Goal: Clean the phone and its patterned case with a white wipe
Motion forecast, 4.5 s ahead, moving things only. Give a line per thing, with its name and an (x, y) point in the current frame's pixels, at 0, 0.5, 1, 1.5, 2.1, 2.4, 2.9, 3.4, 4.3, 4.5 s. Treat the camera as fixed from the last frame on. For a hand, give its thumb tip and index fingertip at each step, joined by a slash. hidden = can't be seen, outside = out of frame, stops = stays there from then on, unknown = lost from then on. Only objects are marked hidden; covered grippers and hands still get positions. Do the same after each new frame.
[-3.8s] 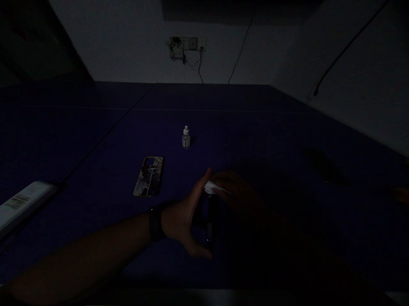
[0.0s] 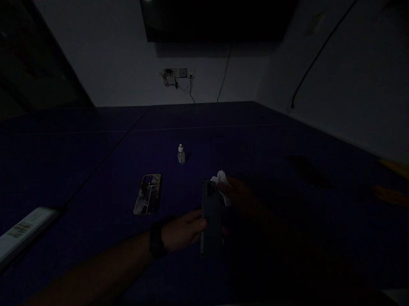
white wipe: (222, 184) (222, 183) (220, 184) (218, 184) (216, 190) (216, 191) (219, 200) (220, 203) (220, 204) (218, 194)
left hand: (207, 222)/(224, 219) (219, 252)/(212, 190) (213, 256)/(204, 187) (213, 251)/(205, 190) (216, 254)/(207, 190) (216, 255)/(206, 190) (218, 252)/(206, 189) stops
right hand: (215, 183)/(213, 188) (217, 182)/(218, 190) (216, 183)/(217, 191) (215, 185)/(216, 189) (226, 196)/(215, 192) (225, 207)/(215, 199) (228, 212)/(216, 203) (225, 218)/(213, 209) (225, 216)/(214, 212) (222, 204)/(212, 198)

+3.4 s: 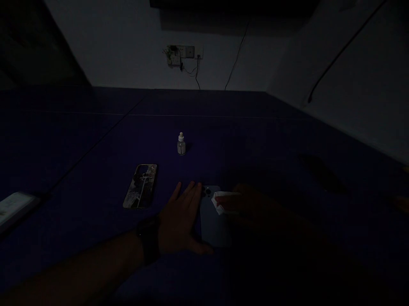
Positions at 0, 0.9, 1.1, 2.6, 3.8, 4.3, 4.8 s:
white wipe: (220, 202) (221, 203) (219, 191) (219, 197) (220, 188) (215, 204) (209, 202)
right hand: (225, 220)/(213, 208) (226, 217)/(213, 211) (223, 203)/(212, 195) (224, 204)/(212, 200) (225, 200)/(211, 194) (225, 214)/(210, 209) (218, 216)/(204, 210)

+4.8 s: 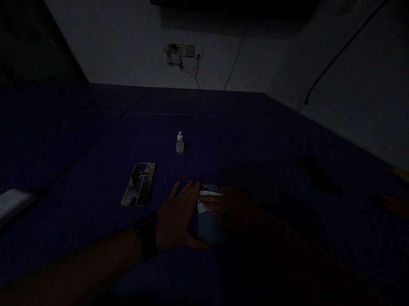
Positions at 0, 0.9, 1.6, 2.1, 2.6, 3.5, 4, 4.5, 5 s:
white wipe: (207, 201) (210, 200) (208, 229) (225, 226) (224, 231) (231, 230) (228, 226) (226, 222) (228, 217)
right hand: (216, 214)/(202, 208) (219, 219)/(204, 205) (219, 259)/(204, 240) (235, 246)/(218, 241) (234, 250)/(220, 239) (239, 243)/(227, 239) unknown

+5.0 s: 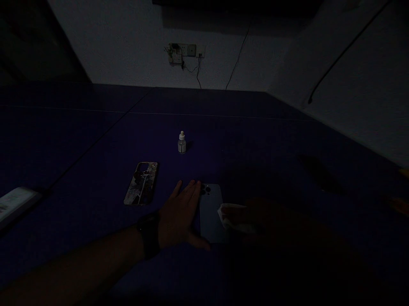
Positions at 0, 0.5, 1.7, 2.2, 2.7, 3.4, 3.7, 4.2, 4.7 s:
white wipe: (229, 217) (227, 215) (220, 217) (212, 203) (209, 204) (223, 210) (220, 194) (222, 230) (224, 230)
right hand: (242, 244)/(221, 216) (236, 238)/(217, 217) (230, 225)/(215, 216) (219, 221)/(206, 206) (215, 231)/(201, 207) (229, 226)/(216, 209) (223, 211)/(212, 194) (240, 256)/(216, 231) (241, 251)/(219, 228)

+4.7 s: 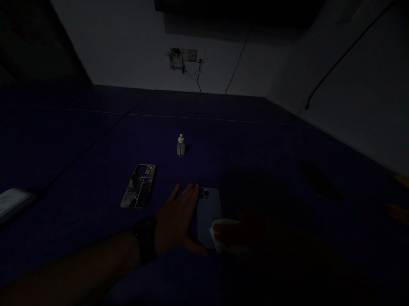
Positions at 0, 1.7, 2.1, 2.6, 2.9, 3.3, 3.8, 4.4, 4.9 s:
white wipe: (222, 235) (221, 227) (229, 223) (223, 221) (209, 215) (220, 211) (222, 202) (218, 194) (219, 197)
right hand: (238, 257)/(217, 233) (237, 239)/(216, 229) (239, 235)/(217, 224) (230, 247)/(213, 223) (220, 244)/(203, 216) (226, 232)/(211, 214) (225, 219)/(213, 202) (224, 211)/(212, 195) (225, 216)/(212, 199)

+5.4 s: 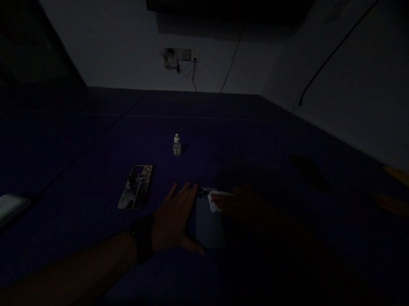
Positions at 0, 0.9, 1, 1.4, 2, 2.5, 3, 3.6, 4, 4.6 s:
white wipe: (217, 201) (215, 193) (216, 191) (219, 190) (237, 179) (218, 189) (221, 193) (217, 204) (213, 213) (213, 192)
right hand: (222, 210)/(210, 204) (217, 190)/(216, 192) (216, 196)/(216, 188) (226, 191)/(222, 189) (231, 181)/(233, 174) (226, 195)/(216, 191) (218, 198)/(219, 177) (224, 202)/(215, 198) (224, 227)/(213, 221) (219, 209)/(210, 191)

